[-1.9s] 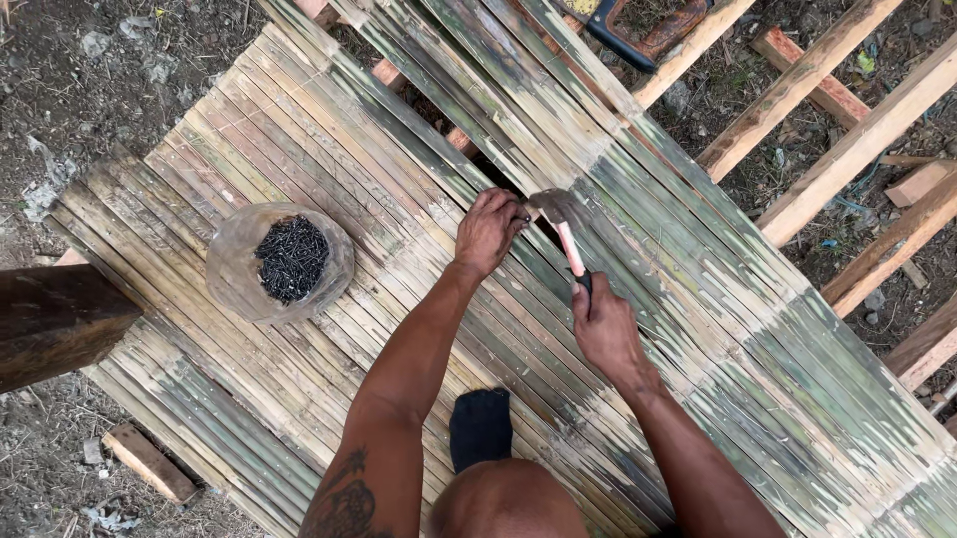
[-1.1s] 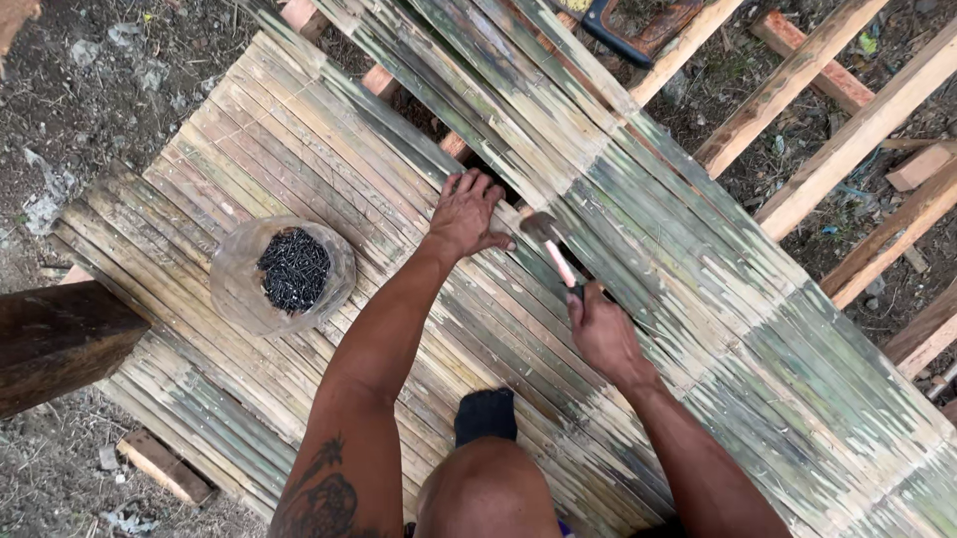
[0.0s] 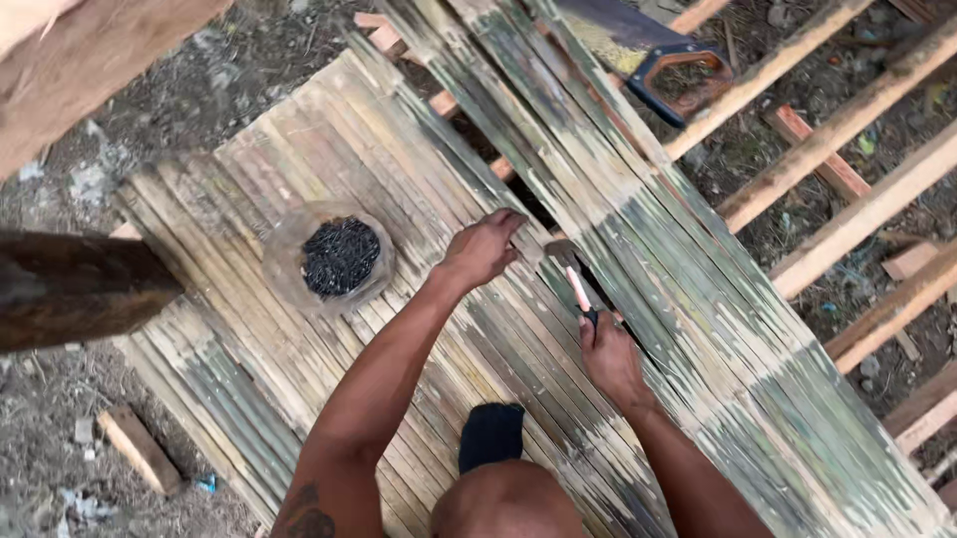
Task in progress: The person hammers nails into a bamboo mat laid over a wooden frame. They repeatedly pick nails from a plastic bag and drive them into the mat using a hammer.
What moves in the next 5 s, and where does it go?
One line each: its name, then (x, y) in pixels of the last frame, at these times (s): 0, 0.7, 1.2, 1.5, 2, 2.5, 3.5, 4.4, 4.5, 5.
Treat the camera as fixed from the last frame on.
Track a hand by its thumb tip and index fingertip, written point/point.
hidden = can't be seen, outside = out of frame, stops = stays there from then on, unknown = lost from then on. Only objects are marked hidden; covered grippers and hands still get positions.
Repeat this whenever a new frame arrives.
claw hammer with orange-white handle and black grip: (577, 287) (494, 236) (479, 228) (483, 232) (540, 202) (529, 194) (529, 178) (513, 137) (547, 181) (548, 194)
left hand: (520, 256)/(520, 220) (355, 246)/(344, 235) (363, 245)/(363, 236) (344, 230)/(344, 217) (485, 171)/(486, 163) (494, 169)/(493, 156) (478, 191)/(483, 151) (469, 189)/(483, 146) (467, 188)/(481, 144) (475, 201)/(479, 149)
right hand: (582, 316)/(596, 319) (510, 268)/(525, 262) (493, 259)/(509, 257) (498, 263)/(511, 263) (545, 234)/(558, 237) (546, 232)/(554, 238) (547, 220)/(558, 221) (534, 168)/(540, 161) (559, 218)/(561, 217) (551, 227)/(558, 227)

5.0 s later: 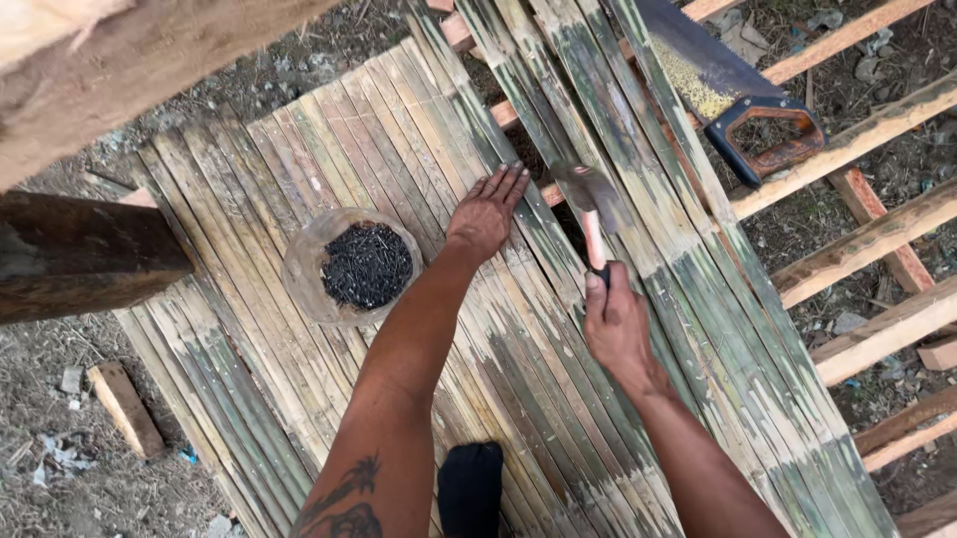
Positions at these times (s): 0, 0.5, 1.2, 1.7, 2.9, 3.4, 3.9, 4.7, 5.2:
claw hammer with orange-white handle and black grip: (592, 236) (502, 146) (561, 192) (568, 217) (568, 249) (565, 246) (571, 240) (523, 153) (545, 179)
left hand: (509, 224)/(523, 170) (509, 210)/(520, 166) (502, 205)/(524, 162) (495, 206)/(519, 155) (394, 216)/(400, 210) (389, 253)/(382, 246) (398, 200)/(409, 177) (415, 107)/(416, 99) (487, 133)/(490, 125)
right hand: (590, 272)/(597, 272) (532, 166)/(547, 162) (572, 233)/(580, 231) (577, 263)/(583, 259) (569, 281)/(579, 285) (569, 280)/(580, 283) (576, 276)/(586, 281) (543, 184)/(562, 183) (554, 223)/(560, 225)

